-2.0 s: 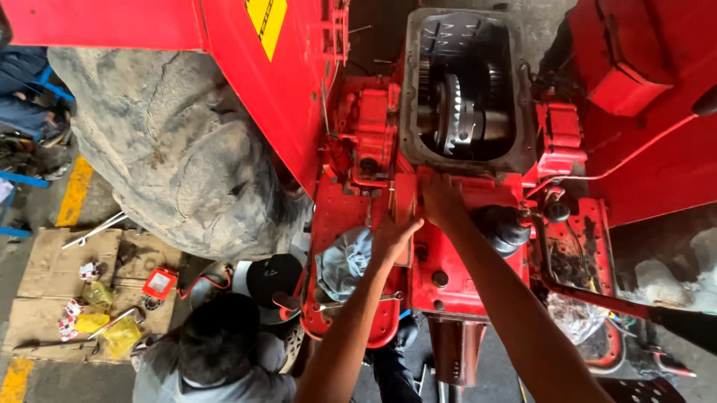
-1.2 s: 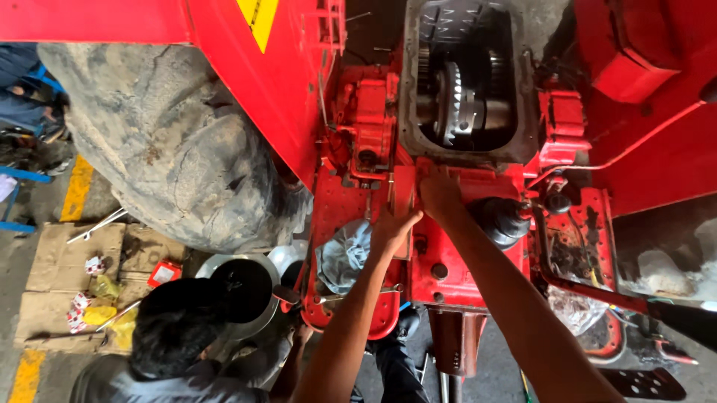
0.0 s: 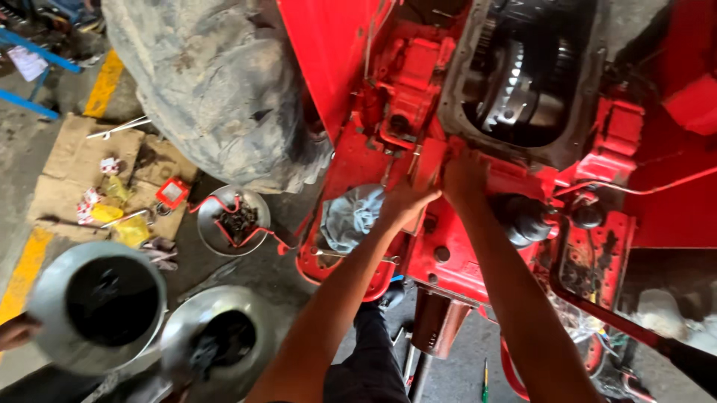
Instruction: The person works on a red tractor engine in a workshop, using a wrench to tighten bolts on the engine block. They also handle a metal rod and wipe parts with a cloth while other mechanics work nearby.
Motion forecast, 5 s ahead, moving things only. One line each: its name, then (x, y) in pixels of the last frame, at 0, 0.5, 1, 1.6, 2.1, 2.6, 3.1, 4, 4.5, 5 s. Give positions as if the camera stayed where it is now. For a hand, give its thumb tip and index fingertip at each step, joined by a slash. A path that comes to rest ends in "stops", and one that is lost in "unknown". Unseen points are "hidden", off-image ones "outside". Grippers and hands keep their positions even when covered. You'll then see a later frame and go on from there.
left hand: (440, 202)/(437, 184) (436, 192)/(419, 184) (437, 197)/(427, 186) (438, 203)/(431, 191) (433, 202)/(426, 196) (430, 199)/(423, 199) (423, 207)/(417, 204) (478, 151)/(489, 142) (485, 142)/(494, 137) (375, 217)/(384, 206)
right hand: (448, 179)/(454, 166) (452, 180)/(458, 163) (453, 176)/(463, 169) (452, 178)/(461, 167) (448, 179)/(455, 179) (431, 229)/(436, 220) (429, 232)/(435, 214) (464, 178)/(487, 161) (462, 177)/(484, 163) (478, 196)/(484, 182)

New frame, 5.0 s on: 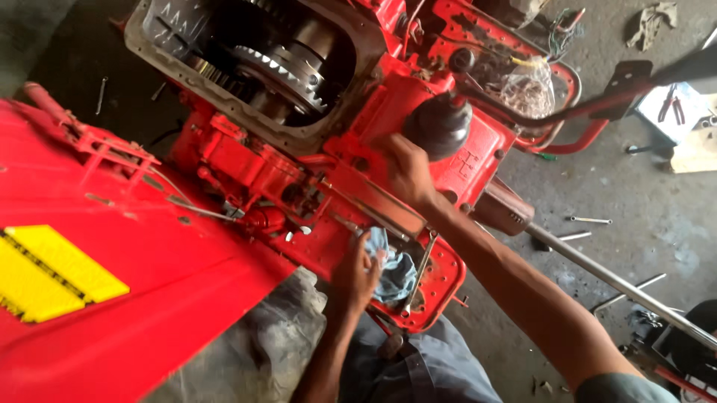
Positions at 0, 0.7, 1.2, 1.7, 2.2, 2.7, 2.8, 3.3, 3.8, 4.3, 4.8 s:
blue cloth: (390, 270) (334, 290) (363, 265) (344, 285) (566, 353) (630, 365) (608, 348) (495, 270) (438, 241) (438, 237) (432, 228)
steel socket extension bar: (361, 209) (361, 209) (369, 228) (448, 296) (551, 326) (611, 344) (584, 328) (492, 259) (444, 229) (440, 219) (427, 210)
T-handle socket wrench: (466, 238) (466, 238) (466, 238) (466, 238) (466, 238) (466, 238) (466, 238) (466, 238) (451, 244) (462, 256) (454, 183)
left hand: (378, 257)/(368, 242) (323, 291)/(324, 291) (359, 250)/(347, 252) (325, 271)/(345, 264) (567, 337)/(568, 348) (645, 347)/(639, 361) (620, 328)/(613, 335) (497, 258)/(497, 255) (448, 232)/(446, 230) (445, 224)/(447, 222) (434, 217)/(437, 214)
right hand: (390, 155)/(378, 146) (391, 251)/(380, 229) (391, 249)/(392, 246) (473, 333)/(466, 328) (576, 389)/(559, 371) (631, 376)/(615, 369) (611, 349)/(603, 345) (502, 230)/(502, 227) (452, 245)/(447, 240) (460, 252)/(462, 248) (444, 170)/(441, 163)

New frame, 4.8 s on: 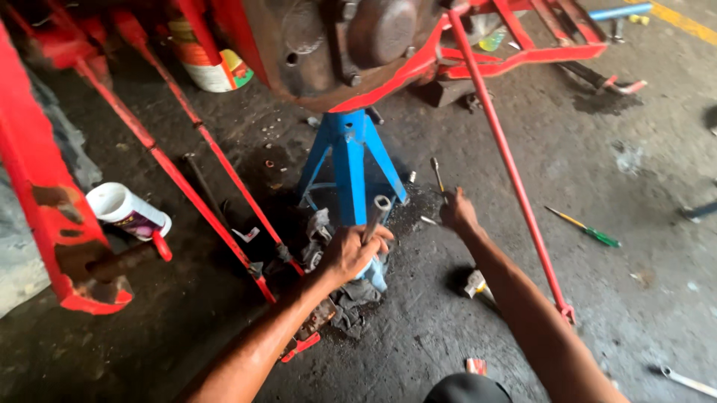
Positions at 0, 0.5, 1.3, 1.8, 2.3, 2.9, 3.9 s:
blue cloth: (375, 272) (366, 286) (320, 333) (324, 307) outside hidden hidden
steel socket extension bar: (371, 227) (365, 240) (320, 277) (325, 250) hidden hidden hidden
T-handle socket wrench: (444, 195) (477, 262) (397, 274) (397, 274) hidden hidden hidden
left hand: (378, 239)/(389, 238) (371, 251)/(381, 252) (327, 293)/(340, 290) (338, 268)/(343, 273) (314, 370)/(323, 351) unknown
right hand: (444, 204)/(442, 192) (477, 260)/(473, 254) (411, 208)/(405, 194) (400, 231)/(408, 232) (336, 300)/(333, 312) unknown

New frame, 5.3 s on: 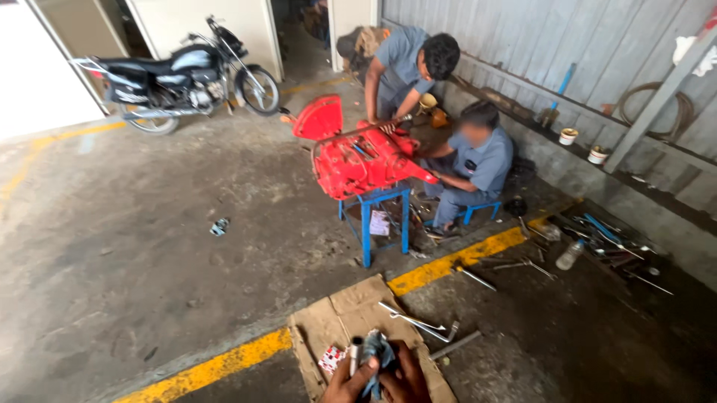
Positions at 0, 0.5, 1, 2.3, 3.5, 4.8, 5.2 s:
blue cloth: (375, 356) (383, 313) (263, 268) (263, 105) (281, 96) (312, 76) (316, 83)
steel socket extension bar: (354, 367) (359, 326) (245, 285) (247, 118) (276, 92) (300, 73) (297, 77)
small steel socket: hidden hidden hidden (290, 107) (295, 102) (336, 95) (327, 83)
left hand: (372, 361)/(370, 349) (377, 304)/(378, 325) (263, 284)/(270, 279) (258, 107)/(262, 113) (280, 93)/(291, 94) (317, 71)/(320, 77) (314, 73)/(317, 80)
right hand: (379, 372)/(380, 352) (394, 323)/(391, 316) (249, 274)/(262, 258) (282, 111)/(286, 107) (290, 99)/(305, 101) (331, 93)/(342, 95) (307, 75)/(321, 65)

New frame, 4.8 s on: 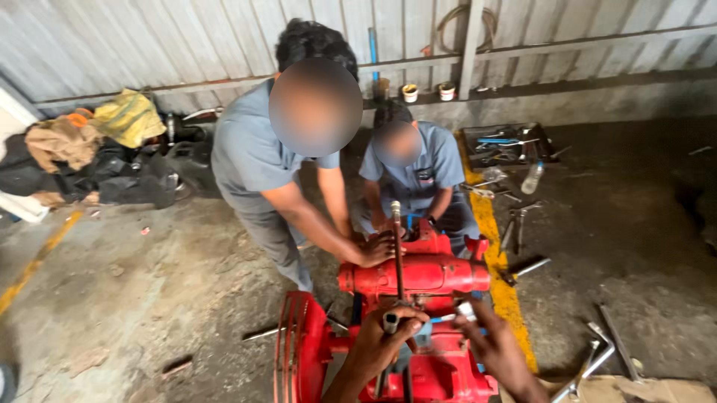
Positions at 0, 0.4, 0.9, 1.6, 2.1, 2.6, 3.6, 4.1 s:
blue cloth: (418, 334) (436, 336) (457, 338) (426, 357) (426, 351) (426, 346) (425, 334) (422, 352)
steel socket extension bar: (384, 356) (373, 363) (371, 364) (375, 358) (387, 349) (391, 348) (391, 351) (378, 357)
small steel socket: (465, 310) (435, 312) (393, 314) (401, 308) (411, 308) (419, 306) (419, 308) hidden
left hand: (421, 319)/(427, 319) (407, 325)/(409, 323) (381, 314)/(393, 307) (393, 320)/(398, 305) (404, 311)/(406, 299) (410, 309)/(410, 297) (415, 312)/(415, 298) (401, 311)/(405, 314)
right hand: (460, 318)/(461, 298) (407, 345)/(404, 299) (459, 321)/(453, 316) (421, 314)/(423, 313) (429, 318)/(430, 318) (434, 317)/(433, 309) (431, 321)/(432, 310) (417, 323)/(419, 314)

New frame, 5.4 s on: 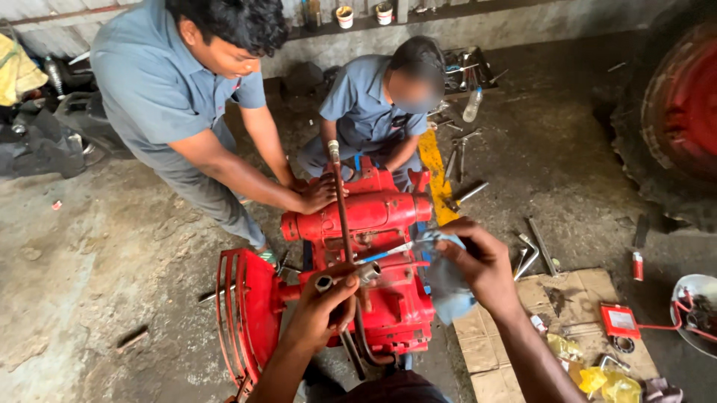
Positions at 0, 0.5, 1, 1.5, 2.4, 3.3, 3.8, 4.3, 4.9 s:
blue cloth: (448, 274) (416, 321) outside outside outside (568, 271) (543, 306) (538, 302) (552, 313)
steel socket extension bar: (342, 327) (346, 354) outside outside (618, 362) (553, 208) (525, 294) (523, 297) (542, 306)
small steel socket: (369, 272) (390, 305) outside outside outside (586, 255) (540, 318) stops
small L-shaped socket wrench: (604, 363) (604, 363) (604, 363) (604, 363) (604, 363) (604, 363) (604, 363) (576, 281) (552, 312)
left hand: (350, 278)/(366, 283) (375, 318)/(381, 312) outside outside (592, 259)/(600, 291) (567, 201)/(570, 210) (535, 293)/(535, 295) (533, 296)/(532, 299) (556, 293)/(553, 302)
right hand: (438, 247)/(434, 235) (427, 313)/(414, 297) outside outside outside (599, 263)/(583, 260) (575, 290)/(571, 292) (565, 290)/(570, 293) (558, 299)/(557, 299)

